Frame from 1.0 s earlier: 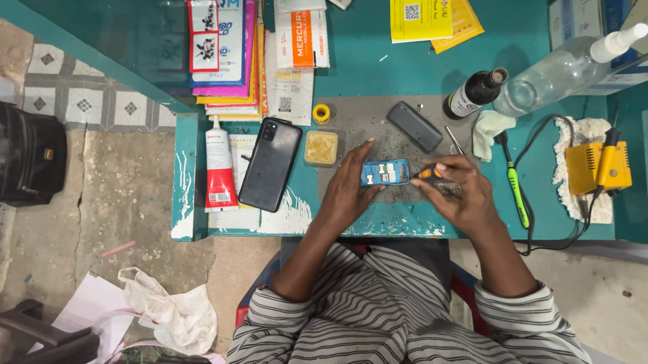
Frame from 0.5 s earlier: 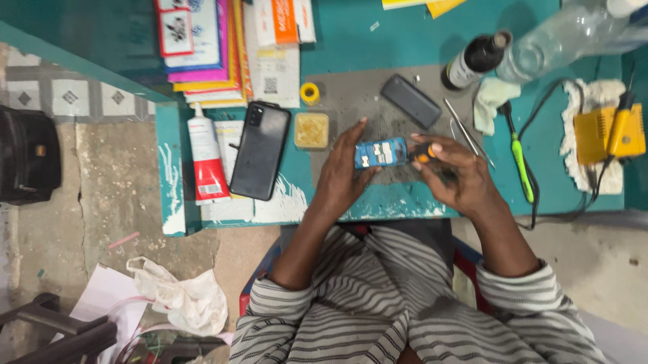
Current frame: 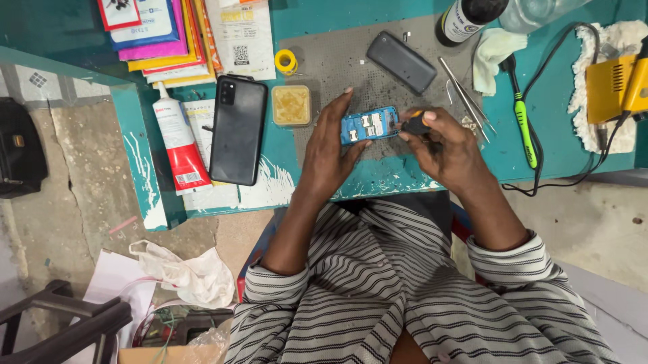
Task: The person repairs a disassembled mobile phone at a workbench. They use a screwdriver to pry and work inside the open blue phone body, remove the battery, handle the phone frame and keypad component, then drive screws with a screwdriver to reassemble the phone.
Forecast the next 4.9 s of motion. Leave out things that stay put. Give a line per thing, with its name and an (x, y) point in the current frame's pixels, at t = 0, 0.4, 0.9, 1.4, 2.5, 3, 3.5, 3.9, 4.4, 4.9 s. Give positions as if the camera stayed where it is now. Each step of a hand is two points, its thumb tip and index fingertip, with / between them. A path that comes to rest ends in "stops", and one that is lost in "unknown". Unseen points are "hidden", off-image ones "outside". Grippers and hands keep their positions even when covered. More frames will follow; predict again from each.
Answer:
black and orange screwdriver: (416, 122) (533, 130) (508, 125) (507, 122) (500, 115) (494, 103) (458, 108) (455, 104) (410, 94) (385, 97)
left hand: (371, 142)/(349, 89) (385, 125)/(381, 93) (401, 68)/(396, 65) (401, 58)/(399, 53) (406, 50)/(404, 43) (370, 119)/(356, 92) (371, 135)/(360, 103) (373, 133)/(359, 101) (369, 121)/(350, 82) (354, 131)/(348, 86)
right hand: (406, 132)/(429, 108) (494, 125)/(585, 142) (482, 126)/(562, 132) (482, 123)/(561, 125) (478, 118)/(555, 117) (461, 116)/(561, 106) (426, 119)/(525, 101) (424, 117)/(521, 95) (393, 113)/(441, 75) (374, 111)/(397, 90)

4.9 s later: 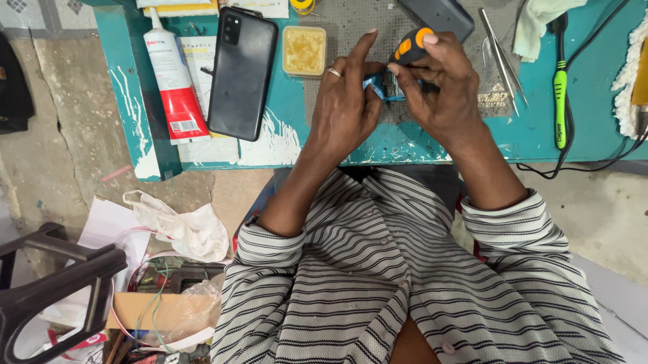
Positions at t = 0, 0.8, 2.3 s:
black and orange screwdriver: (411, 49) (394, 41) (388, 44)
left hand: (368, 88)/(369, 31) (397, 104)/(366, 33) (394, 104)/(363, 28)
right hand: (394, 65)/(428, 39) (381, 61)/(407, 16) (378, 67)/(399, 33)

